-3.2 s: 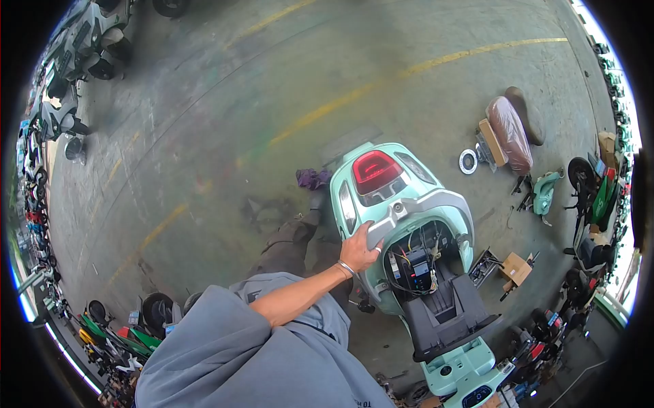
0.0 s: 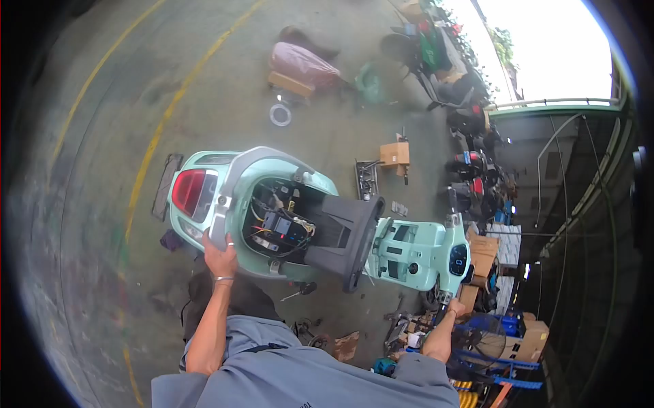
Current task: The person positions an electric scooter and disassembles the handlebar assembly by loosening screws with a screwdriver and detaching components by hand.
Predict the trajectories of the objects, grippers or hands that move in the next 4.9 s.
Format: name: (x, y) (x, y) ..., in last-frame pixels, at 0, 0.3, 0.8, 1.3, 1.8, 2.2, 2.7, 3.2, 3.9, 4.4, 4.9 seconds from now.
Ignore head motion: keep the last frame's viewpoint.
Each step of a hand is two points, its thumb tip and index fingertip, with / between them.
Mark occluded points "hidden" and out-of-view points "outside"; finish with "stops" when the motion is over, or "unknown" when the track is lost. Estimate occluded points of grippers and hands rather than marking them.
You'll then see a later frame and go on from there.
mint green electric scooter: (332, 240) (349, 236) (338, 234) (344, 234) (330, 236) (332, 239) (363, 250) (364, 251) (372, 253) stops
long green-handled screwdriver: hidden (362, 262) (362, 262) (362, 262) (362, 262) (362, 262) (362, 262) (361, 269) (420, 282) (440, 340) (445, 340)
left hand: (229, 235)/(210, 228) (229, 236)/(205, 230) (226, 237)/(210, 222) (217, 235)/(208, 230) (239, 257)/(229, 259) (313, 290)/(301, 295) (395, 278)/(395, 270) (363, 273)/(365, 270) (432, 281)/(427, 278) (461, 330)/(462, 330) (453, 345)/(453, 338)
right hand: (456, 300)/(457, 305) (461, 311)/(463, 313) (453, 318)/(454, 316) (451, 312)/(453, 309) (450, 307)/(454, 305) (449, 309)/(451, 308) (448, 309)/(455, 308) (447, 308)/(455, 309) (455, 315)/(460, 311) (444, 344)/(443, 335) (445, 353)/(442, 345)

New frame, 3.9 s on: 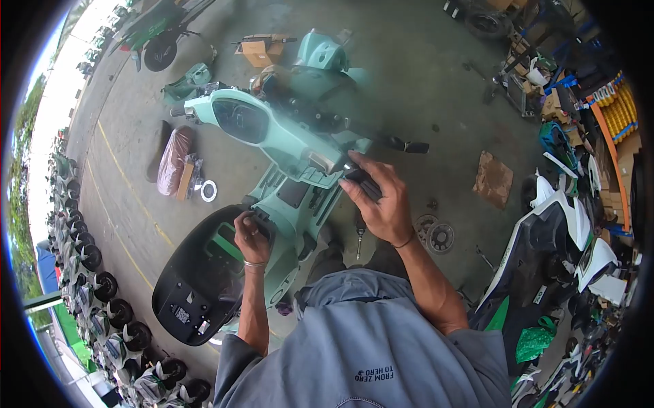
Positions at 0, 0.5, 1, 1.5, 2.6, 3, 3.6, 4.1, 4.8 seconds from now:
mint green electric scooter: (286, 189) (291, 184) (291, 184) (291, 184) (291, 184) (291, 184) (288, 174) (286, 175) (285, 182)
long green-handled screwdriver: (251, 231) (366, 280) (486, 160) (479, 66) (388, 51) (347, 72) hidden hidden hidden
left hand: (246, 218)/(249, 213) (297, 295)/(317, 279) (501, 174)/(484, 154) (386, 139)/(382, 146) (329, 170)/(321, 170) (302, 195)/(300, 185) (364, 170)/(317, 180) (362, 168)/(327, 176) (355, 173)/(325, 178)
right hand: (346, 185)/(352, 154) (437, 235)/(422, 210) (518, 181)/(497, 166) (488, 83)/(474, 81) (403, 66)/(393, 67) (363, 77)/(355, 84) (377, 81)/(369, 87) (375, 87)/(365, 90) (387, 86)/(380, 93)

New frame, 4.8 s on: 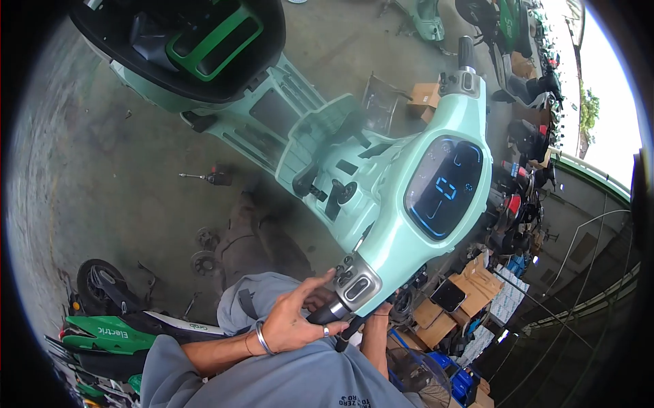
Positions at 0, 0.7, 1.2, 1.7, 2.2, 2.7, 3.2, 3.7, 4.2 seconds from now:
mint green electric scooter: (301, 138) (287, 138) (293, 140) (304, 135) (287, 136) stops
long green-handled screwdriver: hidden hidden (382, 277) (351, 297) (347, 290) (327, 291) (339, 307) (335, 301) (329, 297)
left hand: (345, 330)/(329, 270) (344, 332)/(331, 270) (347, 335)/(332, 273) (349, 335)/(331, 273) (352, 340)/(334, 275) (263, 280)/(264, 274) (250, 157)/(247, 156) (258, 143)/(256, 141) (257, 144)/(254, 139)
right hand: (387, 278)/(381, 269) (368, 284)/(362, 272) (363, 286)/(363, 281) (342, 299)/(340, 299) (340, 292)/(335, 293) (324, 297)/(319, 298) (336, 311)/(334, 315) (333, 308)/(331, 310) (331, 308)/(330, 311)

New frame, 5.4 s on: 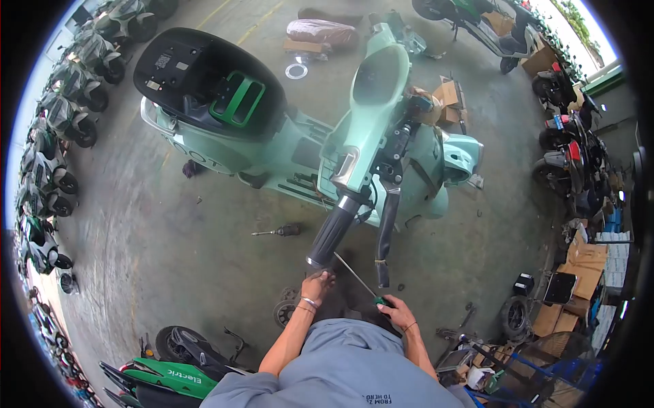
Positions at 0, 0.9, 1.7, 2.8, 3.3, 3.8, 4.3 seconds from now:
long green-handled screwdriver: (368, 289) (359, 288) (331, 323) (333, 325) (386, 270) (427, 218) hidden
left hand: (326, 273)/(328, 271) (312, 235)/(314, 229) (244, 294)/(247, 285) (316, 285)/(328, 273) (347, 271)/(356, 261) (400, 188)/(399, 185) (378, 179)/(387, 179)
right hand: (381, 307)/(381, 301) (373, 306)/(366, 293) (370, 228)/(352, 223) (413, 131)/(407, 125) (447, 120)/(438, 120) (469, 102)/(467, 88) (454, 81)/(447, 73)

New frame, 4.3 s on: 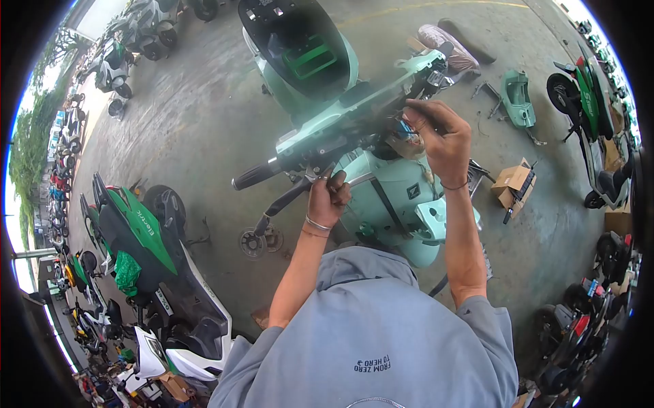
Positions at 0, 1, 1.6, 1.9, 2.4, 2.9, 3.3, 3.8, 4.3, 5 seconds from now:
long green-handled screwdriver: hidden hidden hidden (287, 182) (286, 185) (348, 215) (315, 217) (276, 219) (280, 248) (323, 257)
left hand: (326, 168)/(333, 173) (341, 147)/(357, 151) (344, 136)/(355, 141) (344, 134)/(356, 141) (349, 140)/(358, 146) (315, 177)/(324, 189) (299, 193)/(309, 202) (283, 201)/(287, 212) (277, 208)/(295, 212) (224, 156)/(237, 152)
right hand: (411, 117)/(407, 105) (401, 116)/(396, 111) (361, 135)/(371, 134) (364, 140)/(364, 136) (378, 135)/(371, 128) (381, 193)/(386, 180) (307, 210)/(311, 201) (292, 204)/(301, 196) (282, 256)/(283, 253) (317, 257)/(316, 260)

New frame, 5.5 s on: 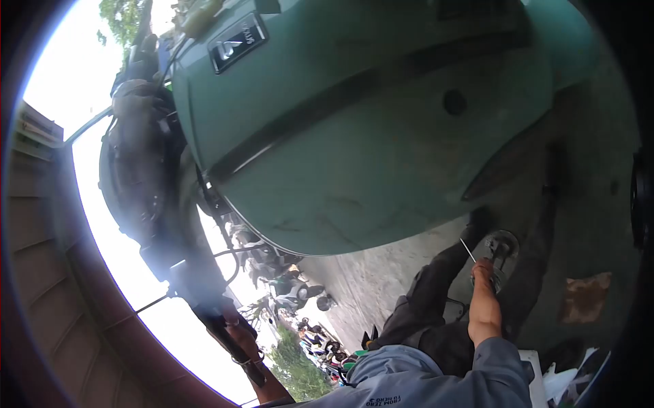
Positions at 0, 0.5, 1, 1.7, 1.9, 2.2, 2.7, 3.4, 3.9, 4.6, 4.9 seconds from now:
long green-handled screwdriver: (478, 264) (479, 259) (495, 243) (453, 189) (446, 190) (432, 209) (413, 249) (402, 231) (404, 247) (395, 218) (399, 208)
left hand: (228, 317)/(217, 304) (233, 306)/(220, 295) (237, 282)/(225, 272) (259, 268)/(245, 260) (258, 275)/(244, 264) (236, 284)/(226, 269) (318, 251)/(312, 238) (312, 252)/(303, 231) (320, 273)/(307, 243) (293, 252)/(290, 221) (262, 272)/(250, 264)
right hand: (474, 269)/(476, 266) (483, 261)/(487, 258) (490, 254)/(498, 255) (444, 199)/(451, 192) (445, 202)/(451, 195) (432, 216)/(438, 208) (438, 272)/(430, 248) (432, 254)/(424, 238) (438, 270)/(425, 253) (431, 251)/(419, 230) (439, 249)/(428, 226)

